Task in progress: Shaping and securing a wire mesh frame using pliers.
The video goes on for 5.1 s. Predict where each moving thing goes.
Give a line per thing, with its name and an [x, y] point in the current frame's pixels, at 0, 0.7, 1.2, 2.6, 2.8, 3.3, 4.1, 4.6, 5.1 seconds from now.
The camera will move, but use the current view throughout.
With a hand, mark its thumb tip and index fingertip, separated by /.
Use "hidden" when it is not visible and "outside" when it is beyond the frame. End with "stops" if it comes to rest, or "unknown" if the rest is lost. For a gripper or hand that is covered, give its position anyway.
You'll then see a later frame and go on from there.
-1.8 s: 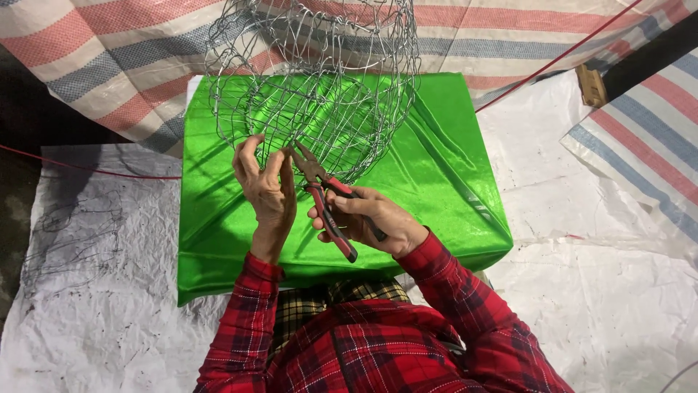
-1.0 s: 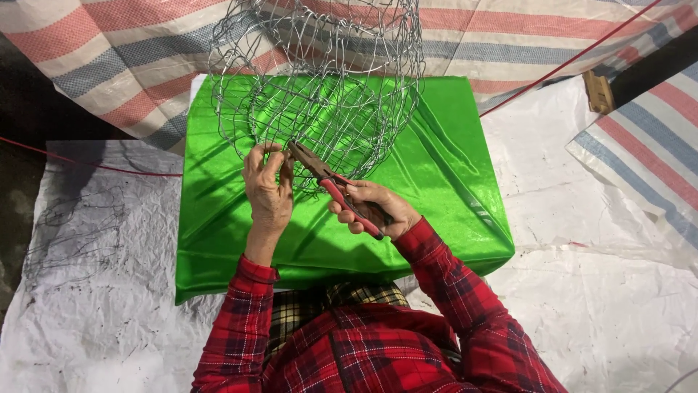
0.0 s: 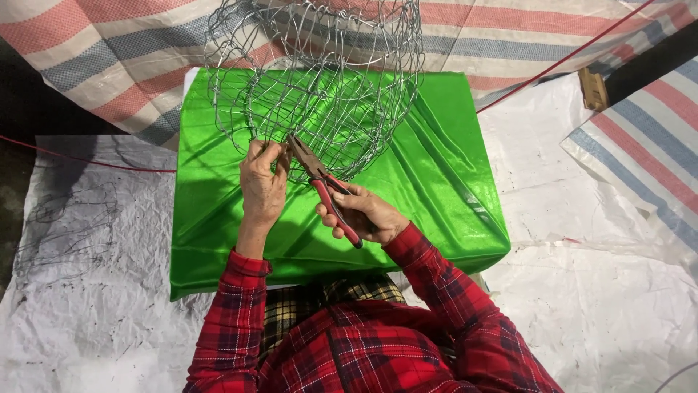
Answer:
red and black pliers: [325, 186] [324, 180] [318, 162] [289, 147] [286, 148] [289, 145] [293, 155] [312, 159] [304, 145]
left hand: [287, 153]/[290, 157] [267, 114]/[256, 105] [260, 108]/[264, 104] [260, 113]/[262, 102] [261, 114]/[263, 102] [261, 115]/[262, 107] [259, 118]/[262, 104] [262, 116]/[255, 97] [282, 114]/[276, 105]
right hand: [337, 195]/[330, 190] [337, 189]/[331, 189] [328, 170]/[319, 168] [304, 153]/[289, 149] [299, 156]/[284, 153] [295, 151]/[286, 146] [300, 159]/[295, 160] [321, 166]/[313, 165] [313, 153]/[304, 152]

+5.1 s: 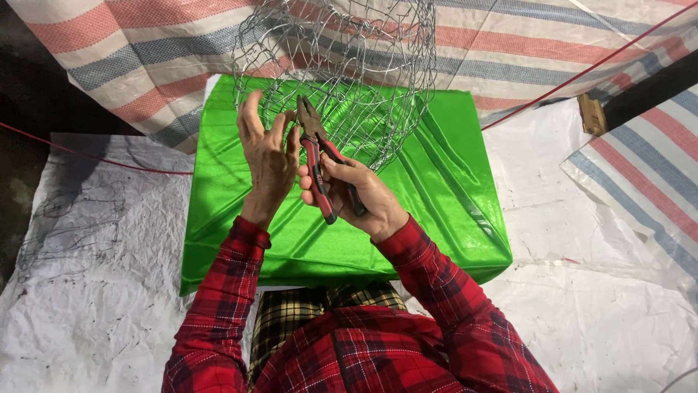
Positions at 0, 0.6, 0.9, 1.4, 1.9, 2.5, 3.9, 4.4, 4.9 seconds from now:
red and black pliers: [320, 151] [322, 155] [327, 165] [320, 182] [314, 175] [313, 183] [443, 90] [448, 103] [469, 108]
wire mesh basket frame: [334, 76] [335, 77] [335, 80] [331, 80] [335, 82] [334, 83] [333, 87] [338, 86] [347, 90]
left hand: [297, 122]/[292, 113] [300, 118]/[293, 121] [294, 126]/[287, 115] [287, 140]/[289, 144] [285, 141]/[289, 155] [278, 144]/[283, 151] [266, 69]/[256, 35] [278, 48]/[279, 43] [301, 63]/[304, 55]
right hand: [328, 159]/[319, 158] [326, 164]/[321, 162] [336, 169]/[328, 169] [330, 187]/[323, 187] [320, 179]/[314, 179] [322, 188]/[317, 189] [423, 106]/[435, 103] [432, 121]/[441, 115] [450, 119]/[460, 109]

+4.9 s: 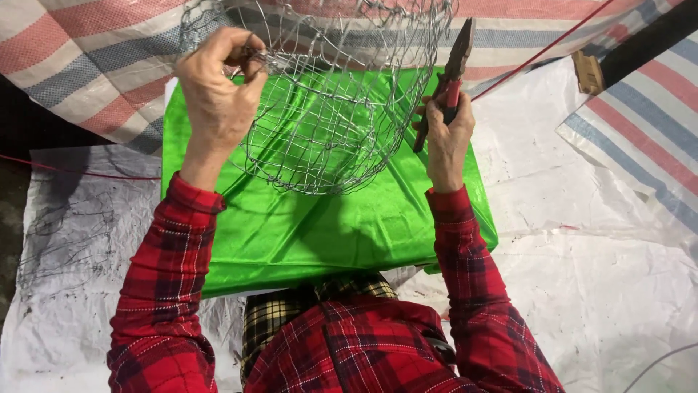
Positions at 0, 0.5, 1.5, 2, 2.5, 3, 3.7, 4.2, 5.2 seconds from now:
red and black pliers: [447, 87] [453, 80] [394, 197] [367, 207] [329, 208] [324, 204] [333, 205] [326, 211] [323, 206]
wire mesh basket frame: [314, 81] [284, 83] [273, 85] [273, 85] [275, 84] stops
left hand: [259, 56]/[260, 47] [234, 94]/[225, 80] [290, 155]/[264, 135] [296, 180]/[275, 171] [298, 173]/[295, 170] [301, 180]/[297, 176] [305, 180]/[301, 181] [301, 183]/[299, 183] [298, 180]/[297, 182]
right hand: [428, 101]/[438, 89] [435, 108]/[442, 101] [394, 212]/[394, 208] [366, 224]/[362, 222] [337, 221]/[330, 218] [334, 213]/[328, 212] [344, 211]/[339, 211] [334, 218]/[331, 219] [334, 213]/[329, 216]

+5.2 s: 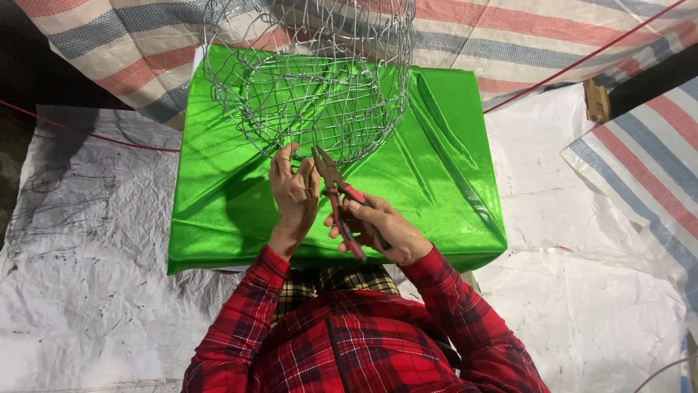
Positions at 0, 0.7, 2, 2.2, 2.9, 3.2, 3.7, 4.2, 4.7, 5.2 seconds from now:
red and black pliers: [340, 194] [327, 196] [324, 192] [310, 194] [304, 186] [302, 183] [301, 185] [344, 209] [350, 200] [346, 192]
left hand: [313, 168]/[313, 169] [288, 159]/[293, 166] [255, 156]/[259, 149] [263, 149]/[266, 141] [270, 146]/[276, 154] [270, 146]/[274, 158] [269, 146]/[273, 158] [268, 164]/[274, 159] [315, 168]/[315, 152] [319, 166]/[323, 170]
right hand: [351, 202]/[345, 205] [335, 205]/[333, 207] [330, 202]/[327, 204] [322, 204]/[318, 206] [315, 193]/[308, 193] [313, 192]/[306, 191] [308, 194]/[305, 194] [351, 219]/[348, 220] [359, 209]/[353, 209] [353, 199]/[351, 203]

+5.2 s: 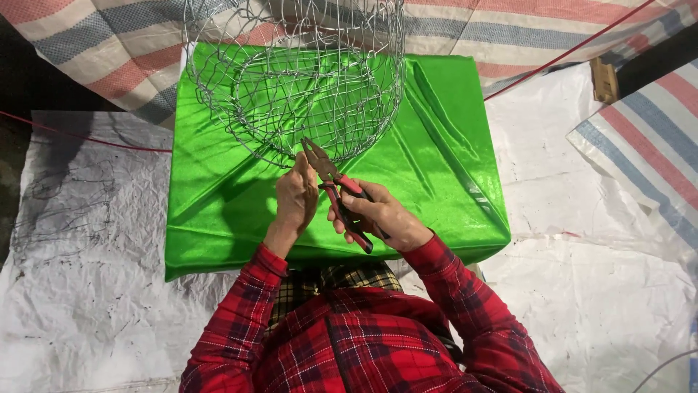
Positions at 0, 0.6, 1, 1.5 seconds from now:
red and black pliers: [337, 188] [362, 200] [370, 190] [372, 183]
left hand: [309, 162]/[315, 165] [309, 172]/[310, 157] [335, 162]/[334, 153] [335, 160]/[337, 166]
right hand: [344, 195]/[342, 198] [362, 211]/[358, 213] [382, 198]/[373, 199] [390, 195]/[369, 186]

